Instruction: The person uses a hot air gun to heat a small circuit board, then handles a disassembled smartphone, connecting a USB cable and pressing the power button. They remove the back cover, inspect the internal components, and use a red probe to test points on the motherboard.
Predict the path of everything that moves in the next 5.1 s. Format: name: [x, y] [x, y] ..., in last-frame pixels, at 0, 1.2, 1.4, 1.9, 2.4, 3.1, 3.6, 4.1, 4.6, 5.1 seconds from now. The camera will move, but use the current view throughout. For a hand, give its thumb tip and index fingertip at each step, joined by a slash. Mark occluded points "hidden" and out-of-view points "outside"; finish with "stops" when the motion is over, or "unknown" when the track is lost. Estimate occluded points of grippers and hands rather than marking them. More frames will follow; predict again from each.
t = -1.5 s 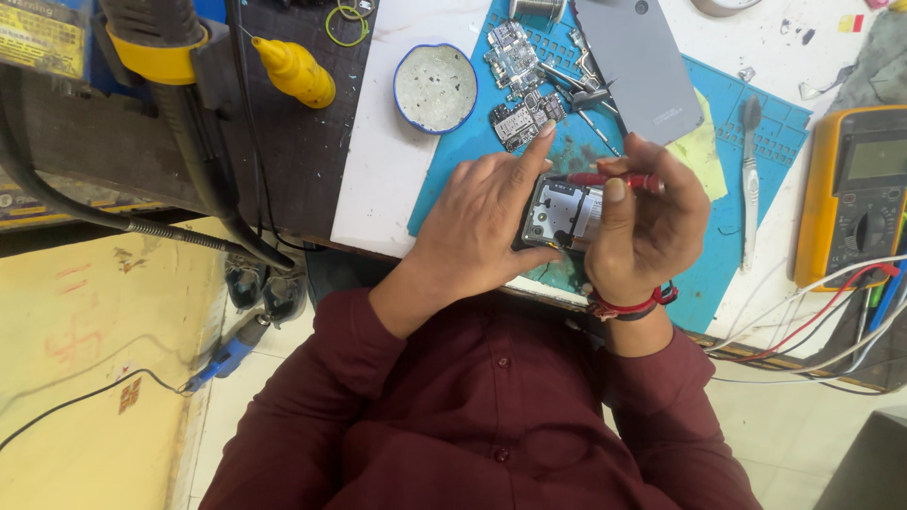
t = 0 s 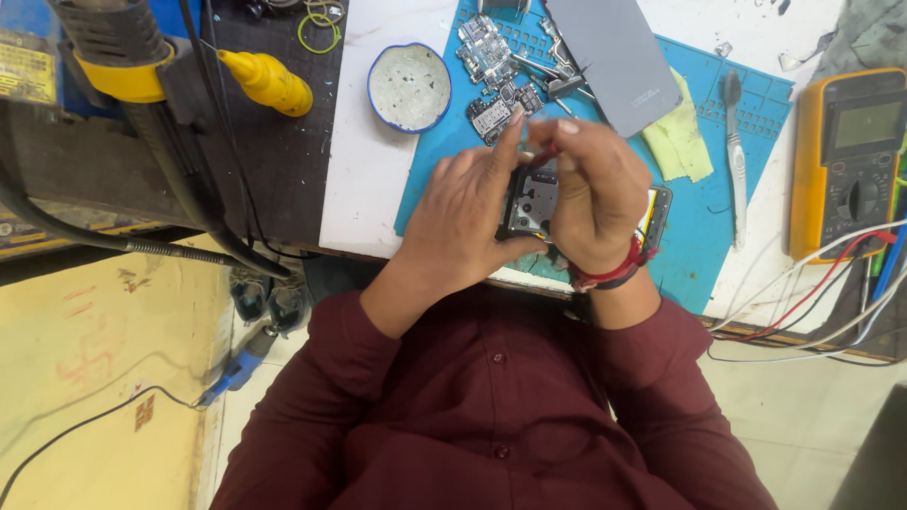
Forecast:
red precision screwdriver: [540, 157] [540, 160] [548, 157] [567, 151] [572, 197] hidden hidden [523, 184] [540, 186] [546, 184]
left hand: [542, 254]/[512, 111] [542, 251]/[514, 113] [545, 252]/[513, 113] [547, 262]/[509, 114] [513, 188]/[512, 174] [512, 173]/[518, 157] [504, 245]/[516, 133] [519, 235]/[519, 120] [518, 240]/[520, 118] [525, 244]/[523, 117]
right hand: [551, 149]/[554, 127] [547, 161]/[550, 137] [556, 155]/[559, 129] [592, 149]/[632, 111] [587, 206]/[626, 176] [512, 215]/[516, 210] [523, 203]/[527, 191] [529, 193]/[534, 176] [560, 189]/[556, 169] [561, 189]/[570, 163]

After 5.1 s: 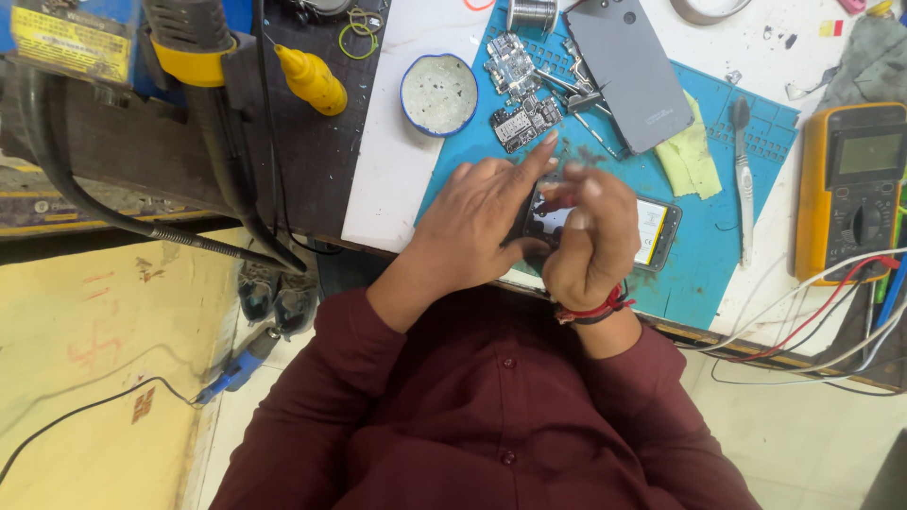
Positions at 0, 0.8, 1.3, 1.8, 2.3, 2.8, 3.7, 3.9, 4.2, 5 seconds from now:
red precision screwdriver: [561, 195] [607, 215] [594, 215] [567, 219] [561, 217] [567, 219] hidden hidden hidden [628, 219]
left hand: [537, 255]/[543, 131] [532, 211]/[533, 198] [535, 212]/[536, 198] [533, 202]/[536, 189] [512, 201]/[556, 126] [543, 243]/[554, 138] [525, 237]/[547, 143] [507, 234]/[539, 148] [511, 234]/[536, 149] [525, 218]/[527, 207]
right hand: [575, 201]/[586, 175] [615, 224]/[662, 202] [605, 225]/[644, 204] [574, 225]/[588, 214] [562, 217]/[575, 205] [579, 219]/[581, 198] [550, 216]/[557, 200] [538, 226]/[544, 209] [529, 234]/[537, 217] [637, 230]/[687, 210]

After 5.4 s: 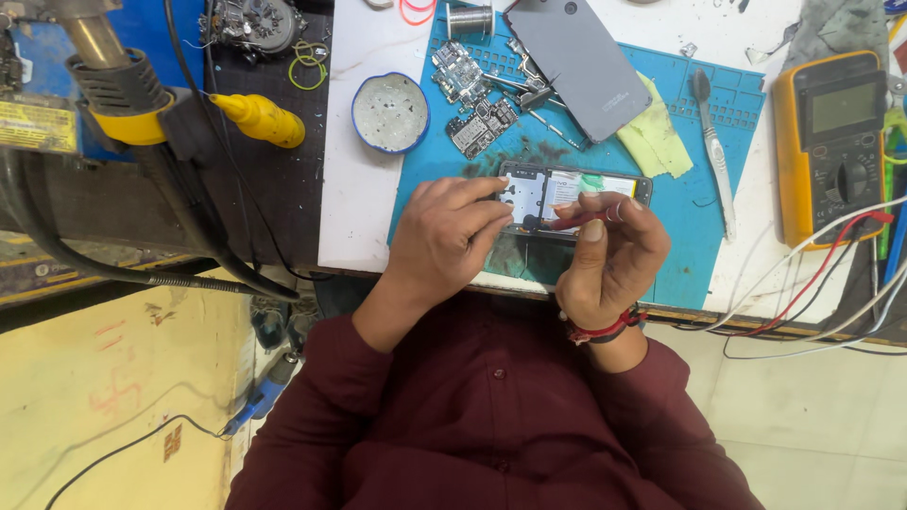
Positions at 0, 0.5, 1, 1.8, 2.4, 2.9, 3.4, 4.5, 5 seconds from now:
red precision screwdriver: [587, 218] [557, 227] [561, 219] [571, 216] [601, 193] [584, 195] [584, 207] [562, 191] [572, 202]
left hand: [506, 220]/[506, 209] [508, 212]/[508, 198] [504, 216]/[525, 153] [534, 244]/[527, 152] [511, 204]/[514, 190] [496, 190]/[504, 174] [499, 193]/[504, 176] [524, 145]/[518, 139] [524, 252]/[499, 133]
right hand: [591, 228]/[627, 204] [546, 229]/[564, 223] [564, 222]/[574, 207] [571, 226]/[591, 201] [616, 201]/[649, 182] [589, 201]/[626, 180] [559, 204]/[599, 203] [576, 193]/[585, 167] [589, 207]/[594, 183]

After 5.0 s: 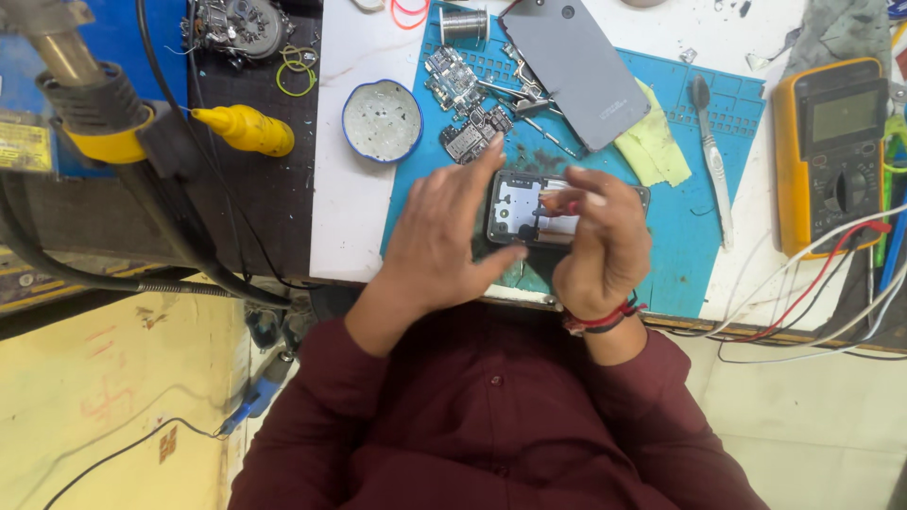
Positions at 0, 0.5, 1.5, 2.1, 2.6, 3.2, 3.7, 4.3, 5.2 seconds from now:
red precision screwdriver: [568, 208] [579, 261] [577, 224] [562, 226] [546, 228] [528, 237] hidden hidden [591, 193]
left hand: [520, 257]/[494, 138] [522, 277]/[511, 173] [525, 274]/[513, 161] [501, 208]/[504, 194] [506, 210]/[506, 197] [504, 209]/[506, 195] [498, 210]/[502, 192] [490, 212]/[497, 197] [500, 203]/[505, 191]
right hand: [585, 213]/[591, 190] [568, 272]/[589, 261] [592, 241]/[636, 216] [578, 235]/[609, 209] [556, 236]/[580, 216] [525, 245]/[552, 235] [493, 249]/[477, 251] [492, 243]/[492, 235] [613, 197]/[658, 174]

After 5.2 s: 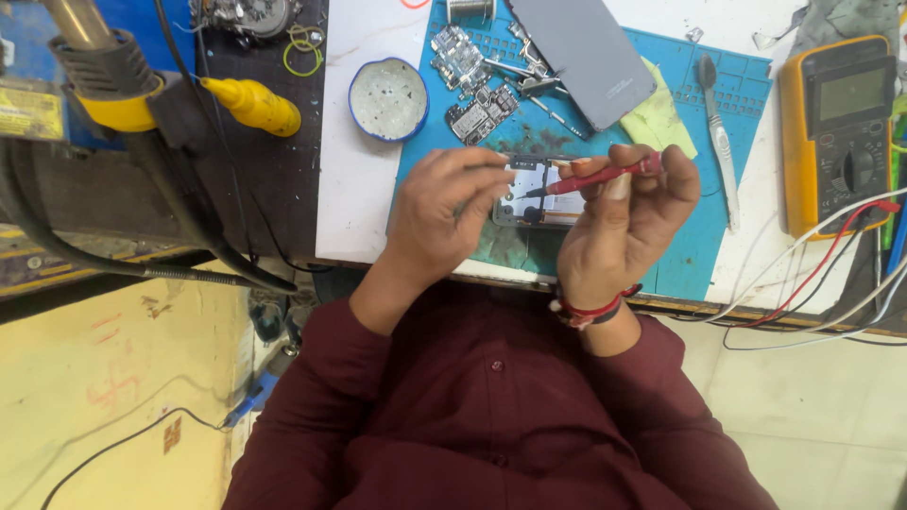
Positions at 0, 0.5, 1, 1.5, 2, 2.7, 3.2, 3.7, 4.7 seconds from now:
red precision screwdriver: [595, 177] [706, 185] [701, 204] [668, 183] [655, 189] [640, 173] [647, 172] [644, 176] [668, 187]
opened smartphone with exposed battery: [570, 194] [568, 191] [563, 197] [524, 214] [525, 212] [528, 206] stops
left hand: [504, 187]/[509, 175] [540, 140]/[532, 127] [551, 237]/[561, 161] [562, 273]/[569, 233] [557, 259]/[572, 228] [562, 256]/[574, 228] [563, 257]/[573, 227] [583, 250]/[572, 230] [579, 235]/[575, 224]
right hand: [617, 180]/[663, 156] [730, 191]/[796, 175] [719, 212]/[780, 204] [678, 188]/[725, 176] [660, 188]/[705, 175] [638, 171]/[660, 152] [666, 170]/[689, 143] [669, 175]/[693, 140] [681, 172]/[730, 167]

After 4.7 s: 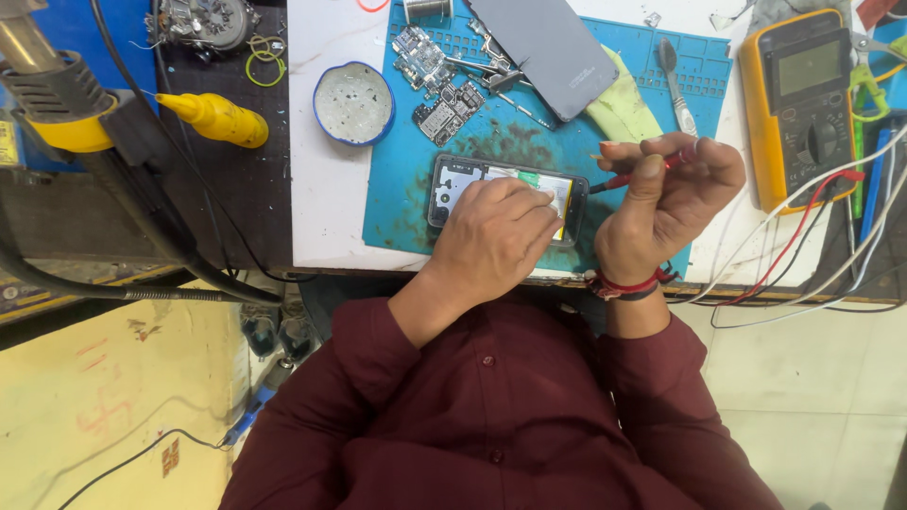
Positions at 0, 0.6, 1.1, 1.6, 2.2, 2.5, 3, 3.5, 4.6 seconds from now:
red precision screwdriver: [639, 173] [624, 185] [621, 187] [631, 175] [623, 180] [623, 173] [627, 165] [621, 167] [648, 193]
left hand: [556, 227]/[551, 216] [556, 229]/[551, 216] [557, 230]/[552, 219] [557, 229]/[552, 218] [563, 253]/[563, 198] [568, 246]/[558, 198] [566, 244]/[560, 190] [565, 244]/[560, 189] [550, 226]/[553, 213]
right hand: [651, 157]/[696, 149] [625, 181]/[661, 175] [626, 192]/[647, 178] [645, 176]/[661, 155] [641, 179]/[661, 156] [644, 174]/[659, 145] [637, 173]/[666, 143] [641, 170]/[666, 142] [667, 201]/[716, 180]

